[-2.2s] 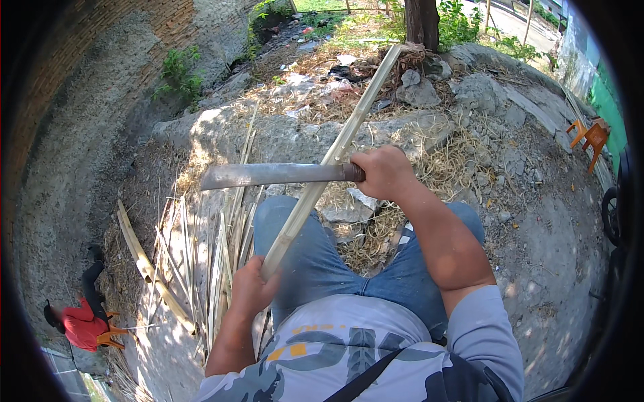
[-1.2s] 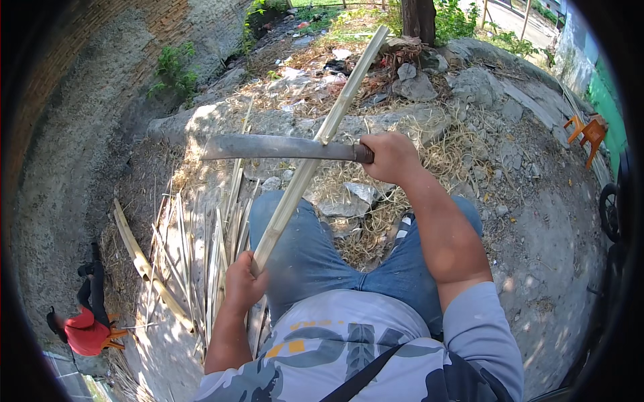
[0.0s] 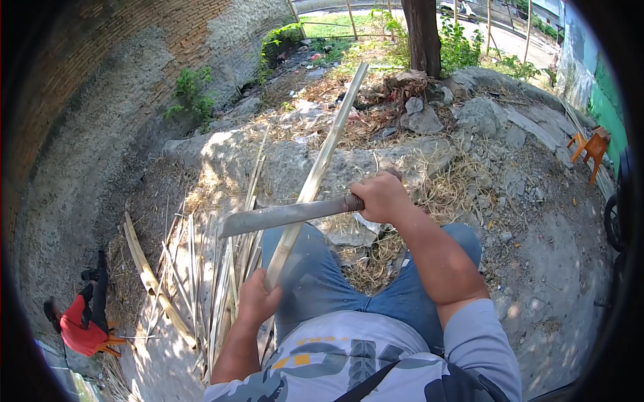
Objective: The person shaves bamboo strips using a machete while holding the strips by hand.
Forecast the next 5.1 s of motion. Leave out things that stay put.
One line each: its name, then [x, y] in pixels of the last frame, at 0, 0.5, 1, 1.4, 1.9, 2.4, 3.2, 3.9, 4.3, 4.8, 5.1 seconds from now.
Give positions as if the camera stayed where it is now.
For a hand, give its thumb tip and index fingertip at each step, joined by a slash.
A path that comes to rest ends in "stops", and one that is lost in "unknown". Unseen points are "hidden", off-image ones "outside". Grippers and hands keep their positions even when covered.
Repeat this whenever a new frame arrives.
machete: [307, 211] [314, 179] [318, 184] [315, 194] [323, 174] [304, 222] [306, 212] [319, 187] [313, 214] [313, 213] [305, 201]
wide pale bamboo strip: [316, 176] [312, 174] [331, 191] [327, 195] [337, 185] [331, 188] [333, 187] [332, 196] [332, 197] [333, 196] [329, 180]
right hand: [363, 204]/[362, 195] [373, 194]/[373, 185] [375, 195]/[375, 188] [369, 203]/[367, 196] [376, 193]/[376, 186] [359, 213]/[357, 205] [361, 208]/[359, 200] [372, 198]/[372, 191] [363, 213]/[361, 204] [367, 212]/[361, 204] [364, 204]/[361, 197]

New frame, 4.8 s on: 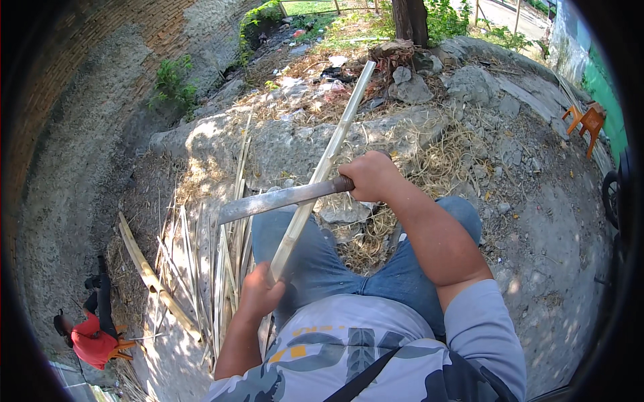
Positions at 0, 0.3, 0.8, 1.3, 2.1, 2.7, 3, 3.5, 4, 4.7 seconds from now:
machete: [300, 194] [290, 183] [299, 163] [306, 147] [375, 75] [298, 192] [340, 97] [329, 107] [340, 122] [377, 167]
wide pale bamboo strip: [321, 174] [316, 158] [317, 162] [320, 165] [280, 157] [294, 169] [226, 191] [241, 275] [238, 280] hidden
thin bamboo strip: hidden hidden hidden hidden hidden hidden hidden [271, 305] [271, 305] [277, 277]
left hand: [282, 281]/[273, 269] [281, 272]/[273, 261] [279, 277]/[271, 266] [275, 279]/[268, 268] [251, 289]/[247, 280] [261, 288]/[258, 279] [232, 299]/[224, 292] [255, 344]/[248, 344] [281, 327]/[278, 327] [288, 316]/[275, 312]
right hand: [356, 189]/[350, 181] [353, 181]/[349, 174] [361, 170]/[361, 163] [366, 161]/[369, 156] [386, 130]/[393, 128] [361, 173]/[357, 165] [385, 141]/[389, 131] [365, 146]/[370, 134] [387, 164]/[401, 154] [405, 187]/[418, 174]

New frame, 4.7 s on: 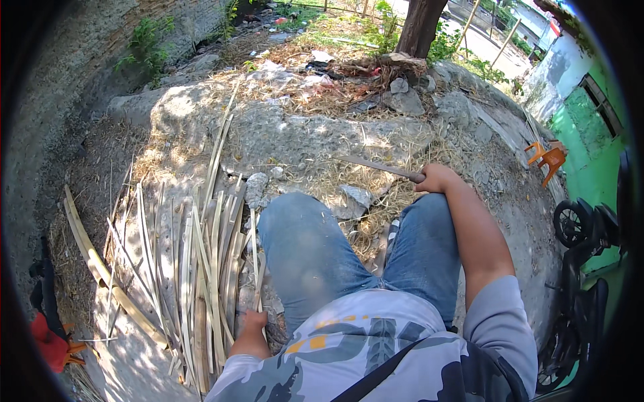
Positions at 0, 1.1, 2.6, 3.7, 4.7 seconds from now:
machete: [387, 169] [375, 175] [401, 170] [411, 77] [338, 190]
thin bamboo strip: [261, 273] [258, 252] [389, 146] [393, 104] [411, 139]
left hand: [265, 314]/[248, 310] [259, 302]/[256, 305] [299, 240]/[284, 215] [301, 209]/[294, 223] [306, 227]/[297, 237]
right hand: [414, 191]/[423, 181] [402, 194]/[411, 184] [422, 195]/[430, 188] [421, 140]/[426, 140] [387, 181]/[390, 173]

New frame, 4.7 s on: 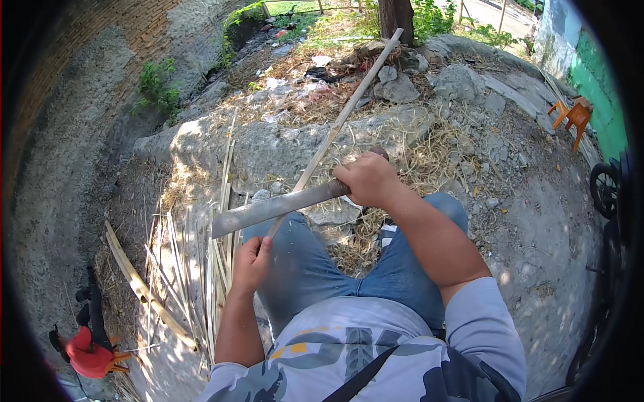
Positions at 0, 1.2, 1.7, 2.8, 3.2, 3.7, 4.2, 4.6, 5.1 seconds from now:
machete: [297, 201] [306, 180] [305, 152] [305, 199] [329, 113] [310, 157] [304, 156] [309, 150] [297, 217]
thin bamboo strip: [328, 141] [335, 147] [331, 149] [322, 153] [318, 146] [325, 161] [319, 147] [321, 154] [329, 158]
left hand: [270, 238]/[269, 248] [277, 243]/[271, 249] [274, 261]/[276, 269] [277, 268]/[272, 268] [274, 276]/[268, 274] [276, 283]/[269, 284] [286, 270]/[279, 274] [282, 285]/[272, 285] [289, 279]/[279, 282]
right hand: [350, 183]/[350, 175] [364, 176]/[363, 167] [363, 167]/[366, 158] [362, 182]/[356, 171] [378, 156]/[379, 146] [369, 171]/[368, 161] [366, 171]/[365, 160] [369, 172]/[367, 162] [352, 196]/[348, 187]

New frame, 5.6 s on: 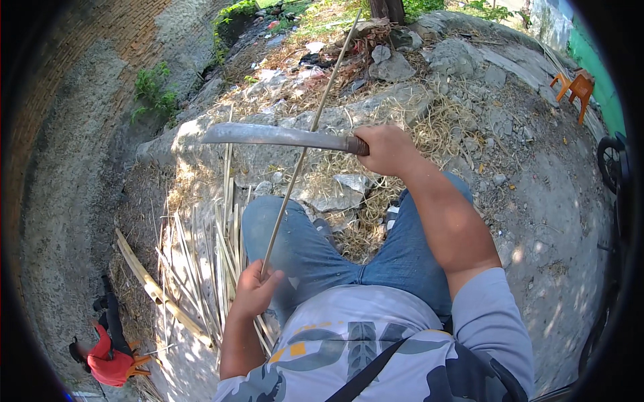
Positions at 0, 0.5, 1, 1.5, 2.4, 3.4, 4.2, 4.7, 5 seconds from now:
machete: [298, 138] [312, 118] [298, 201] [307, 102] [288, 140] [298, 204] [295, 99] [301, 103] [297, 110]
thin bamboo strip: [309, 139] [315, 132] [319, 140] [310, 137] [308, 135] [332, 153] [306, 136] [305, 120] [287, 125]
left hand: [281, 273]/[274, 274] [277, 273]/[273, 272] [279, 261]/[273, 264] [273, 268]/[269, 272] [283, 263]/[277, 263] [286, 264]/[280, 268] [274, 271]/[266, 279] [264, 258]/[257, 270] [259, 248]/[254, 260]
right hand: [361, 153]/[362, 144] [373, 142]/[374, 134] [353, 171]/[348, 162] [362, 143]/[368, 133] [352, 156]/[355, 145] [350, 180]/[344, 172] [348, 138]/[351, 126] [361, 140]/[359, 124] [357, 139]/[355, 124]

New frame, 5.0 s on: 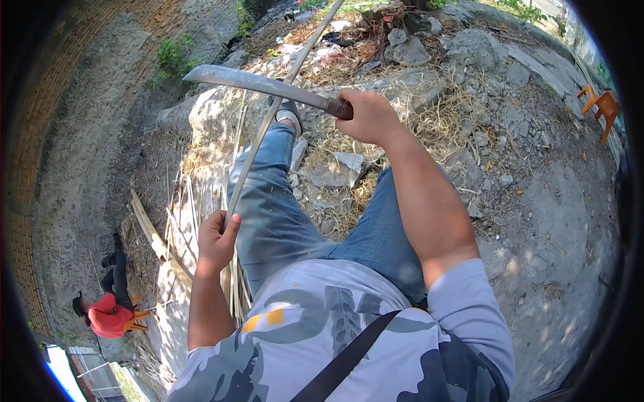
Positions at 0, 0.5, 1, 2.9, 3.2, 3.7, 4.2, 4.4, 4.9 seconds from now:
machete: [284, 89] [291, 132] [277, 178] [290, 155] [292, 117] [306, 87] [290, 163] [332, 52] [291, 153]
thin bamboo strip: [276, 104] [320, 93] [303, 100] [311, 113] [304, 113] [301, 115] [312, 115] [316, 130] [314, 118]
left hand: [239, 215]/[235, 224] [260, 202]/[259, 211] [260, 213]/[262, 220] [256, 228]/[263, 239] [257, 229]/[261, 243] [247, 235]/[250, 251] [251, 233]/[257, 246] [248, 244]/[252, 257] [254, 236]/[259, 248]
right hand: [342, 120]/[342, 105] [348, 137]/[349, 127] [328, 159]/[325, 147] [343, 142]/[339, 135] [346, 132]/[350, 124] [361, 121]/[362, 114] [344, 145]/[340, 135] [368, 108]/[375, 99] [349, 141]/[347, 132]

